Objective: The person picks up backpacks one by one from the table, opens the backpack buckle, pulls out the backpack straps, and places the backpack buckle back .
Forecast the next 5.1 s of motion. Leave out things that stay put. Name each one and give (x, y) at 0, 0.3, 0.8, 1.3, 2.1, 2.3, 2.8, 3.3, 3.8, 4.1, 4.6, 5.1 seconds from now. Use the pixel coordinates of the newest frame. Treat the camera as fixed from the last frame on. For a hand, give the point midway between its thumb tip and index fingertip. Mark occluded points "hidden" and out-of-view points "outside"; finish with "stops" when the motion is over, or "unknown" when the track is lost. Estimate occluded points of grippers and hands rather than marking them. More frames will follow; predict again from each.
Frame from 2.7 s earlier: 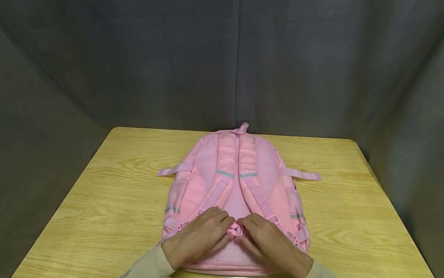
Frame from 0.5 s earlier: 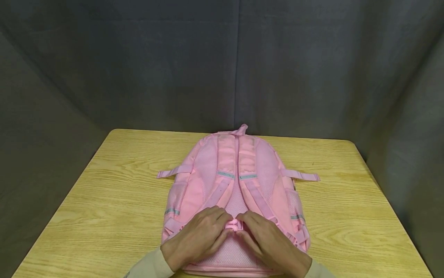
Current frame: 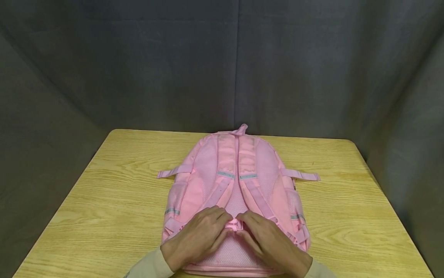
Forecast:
pink backpack chest strap buckle: (234, 225) (235, 224) (236, 223) (237, 223) (240, 220) (241, 219) (242, 218) (241, 219) (240, 219) stops
right hand: (237, 222) (237, 222) (240, 220) (241, 219) (244, 215) (244, 215) (244, 214) (244, 215) (243, 216) (242, 216) stops

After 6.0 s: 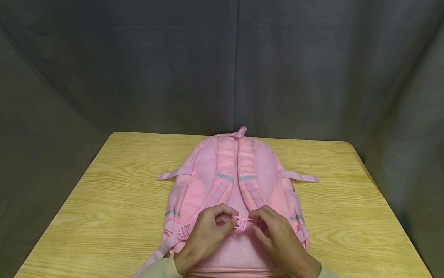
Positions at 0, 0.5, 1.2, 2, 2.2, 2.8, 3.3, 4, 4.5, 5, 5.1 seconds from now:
pink backpack chest strap buckle: (241, 222) (241, 227) (243, 229) stops
left hand: (238, 214) (238, 216) (242, 221) stops

